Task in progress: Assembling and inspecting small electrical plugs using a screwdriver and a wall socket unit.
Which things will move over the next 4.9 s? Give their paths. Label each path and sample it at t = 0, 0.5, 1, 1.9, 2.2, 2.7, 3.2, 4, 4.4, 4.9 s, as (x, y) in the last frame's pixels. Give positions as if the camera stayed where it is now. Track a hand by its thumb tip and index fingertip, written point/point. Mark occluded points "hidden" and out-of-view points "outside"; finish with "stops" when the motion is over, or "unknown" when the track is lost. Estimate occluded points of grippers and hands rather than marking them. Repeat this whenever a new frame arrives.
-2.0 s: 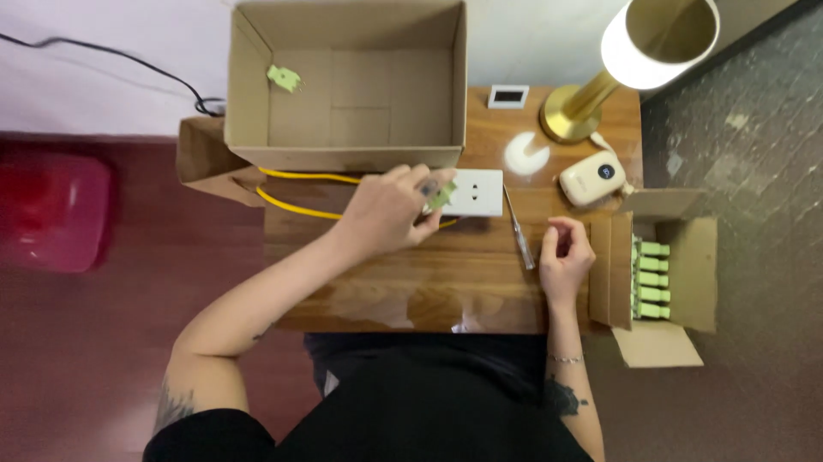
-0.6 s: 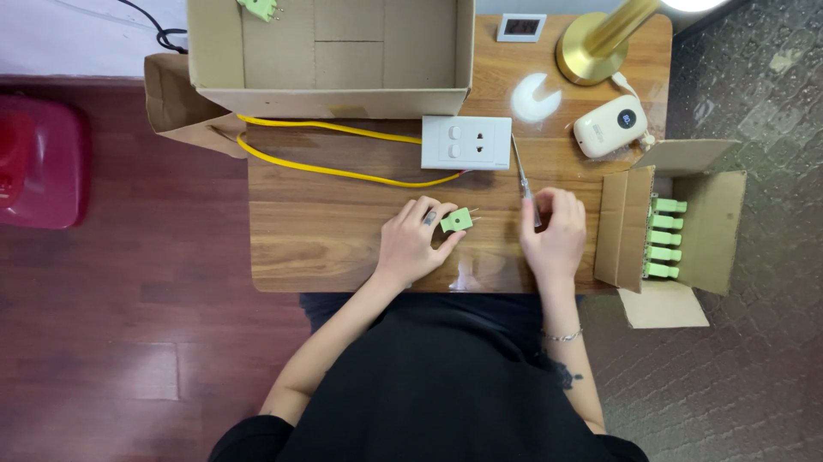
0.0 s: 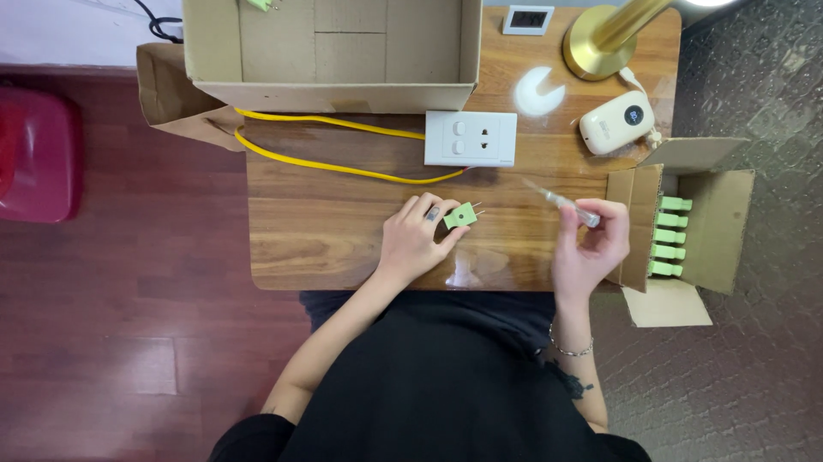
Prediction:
clear-handled screwdriver: (561, 201) (499, 213) (493, 213) (480, 217) (484, 222) (477, 223) (484, 223) (479, 225) (477, 215) (480, 217)
right hand: (566, 200)/(584, 205) (490, 206)/(510, 205) (478, 204)/(508, 215) (487, 218)/(480, 201) (472, 227)/(476, 219) (461, 235)/(474, 219) (462, 234)/(482, 215) (460, 234)/(478, 221) (488, 222)/(471, 187) (491, 217)/(459, 208)

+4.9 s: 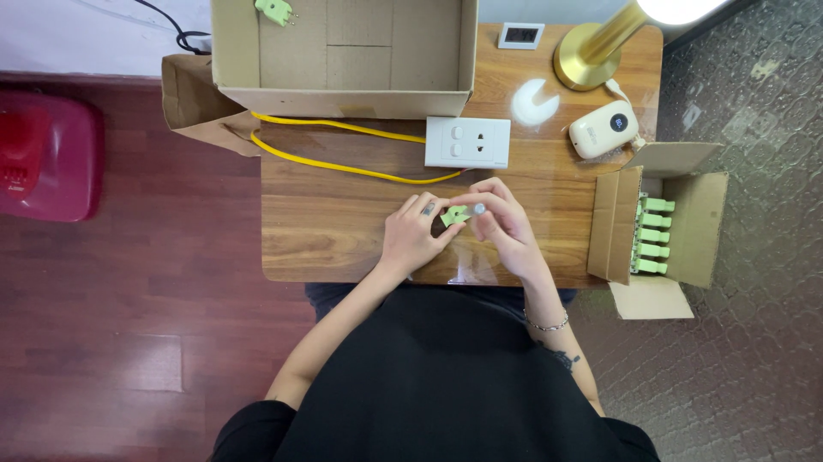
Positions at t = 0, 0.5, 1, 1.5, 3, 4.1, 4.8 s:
clear-handled screwdriver: (473, 210) (475, 216) (477, 214) (474, 207) (470, 212) (536, 201) (534, 184)
right hand: (482, 209)/(455, 202) (460, 221)/(470, 213) (457, 224)/(475, 201) (479, 204)/(457, 192) (462, 215)/(457, 194) (530, 198)/(546, 193) (534, 208)/(541, 201)

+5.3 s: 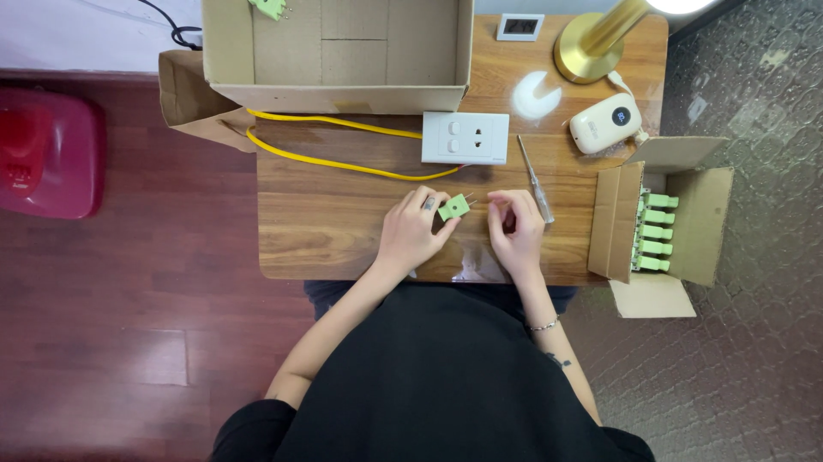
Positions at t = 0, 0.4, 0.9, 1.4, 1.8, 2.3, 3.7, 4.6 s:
green plug cover: (454, 207) (456, 208) (454, 215) (460, 212) (468, 192) (464, 195) (491, 186) (491, 186)
metal plug prong: hidden hidden hidden hidden (470, 213) (470, 213) (471, 214) (484, 200)
right hand: (494, 203)/(492, 197) (489, 206)/(488, 198) (460, 226)/(462, 203) (464, 224)/(466, 202) (474, 202)/(477, 184) (476, 201)/(466, 194) (473, 212)/(473, 212) (493, 202)/(493, 205)

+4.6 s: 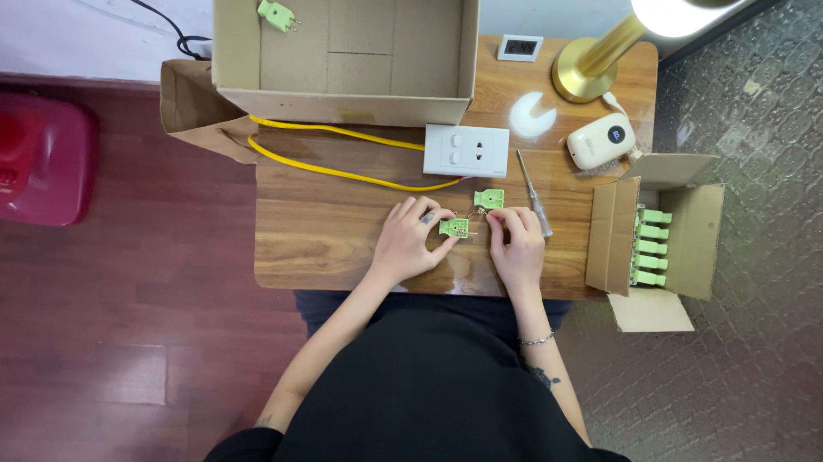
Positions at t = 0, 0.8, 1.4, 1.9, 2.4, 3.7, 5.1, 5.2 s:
yellow cable: (321, 171) (321, 171) (321, 171) (321, 171) (324, 171) (317, 189) stops
metal plug prong: (471, 232) (470, 232) (482, 216) stops
left hand: (452, 241)/(450, 219) (453, 240)/(451, 218) (456, 238)/(454, 217) (456, 239)/(454, 217) (444, 212)/(447, 201) (422, 225)/(433, 224) stops
right hand: (492, 214)/(492, 217) (472, 232)/(472, 232) (490, 219)/(489, 221) (469, 235)/(472, 219) (467, 234)/(470, 219) (466, 235)/(469, 219) (487, 220)/(486, 219) (488, 219)/(487, 219)

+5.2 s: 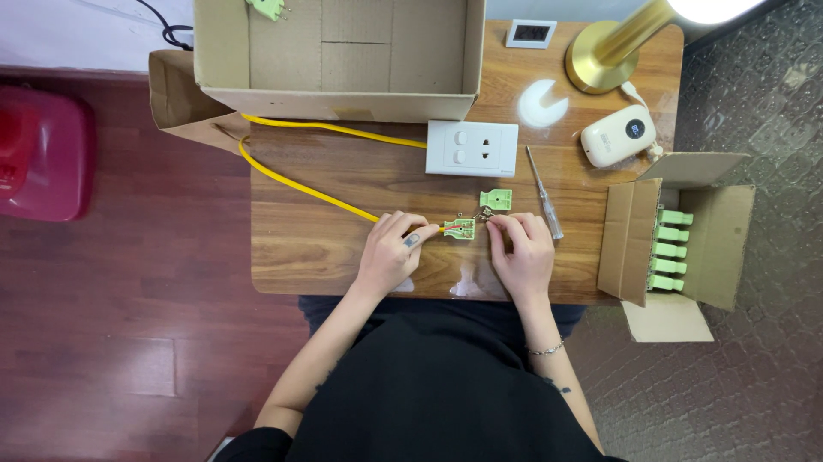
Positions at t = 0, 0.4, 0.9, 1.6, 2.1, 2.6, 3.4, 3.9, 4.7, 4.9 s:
metal plug prong: (489, 210) (489, 210) (489, 210) (489, 210) (491, 212) (477, 223) stops
metal plug prong: (485, 218) (474, 233) stops
right hand: (493, 222)/(492, 222) (481, 230)/(482, 231) (491, 234)/(472, 237) (480, 236)/(475, 229) (502, 216)/(501, 217) (487, 223)/(484, 226) (491, 227)/(478, 229) (471, 230)/(470, 231) (473, 231)/(473, 230) (485, 223)/(482, 219)

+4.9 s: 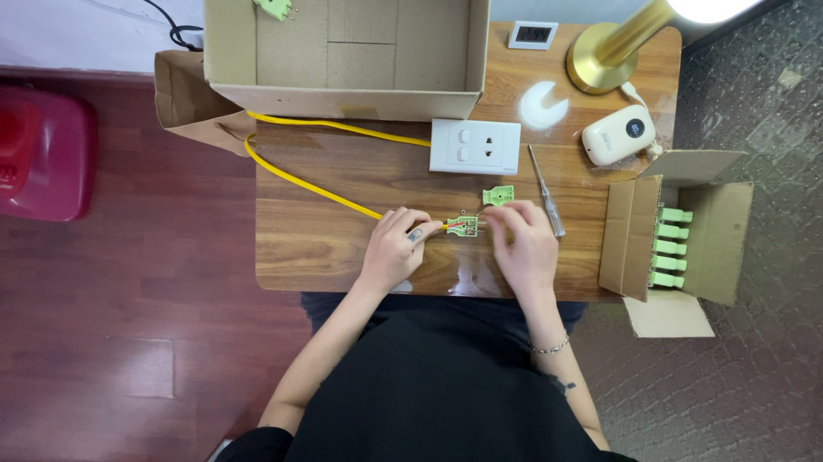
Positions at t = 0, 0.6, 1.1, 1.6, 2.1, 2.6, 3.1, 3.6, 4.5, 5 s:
green plug cover: (499, 195) (496, 196) (499, 201) (500, 200) (464, 226) (463, 225) (464, 227) stops
left hand: (426, 224)/(438, 226) (426, 226)/(438, 227) (428, 225)/(438, 225) (425, 224)/(437, 225) (424, 225)/(438, 225) (425, 224)/(439, 225) (452, 232)/(447, 216) (459, 233)/(463, 221) (453, 237)/(462, 236) (459, 223)/(462, 219)
right hand: (490, 219)/(487, 214) (507, 203)/(504, 193) (509, 206)/(508, 188) (500, 213)/(511, 189) (469, 239)/(468, 216) (467, 236)/(466, 216) (468, 236)/(470, 223) (477, 235)/(477, 222) (468, 237)/(469, 222) (467, 240)/(469, 223)

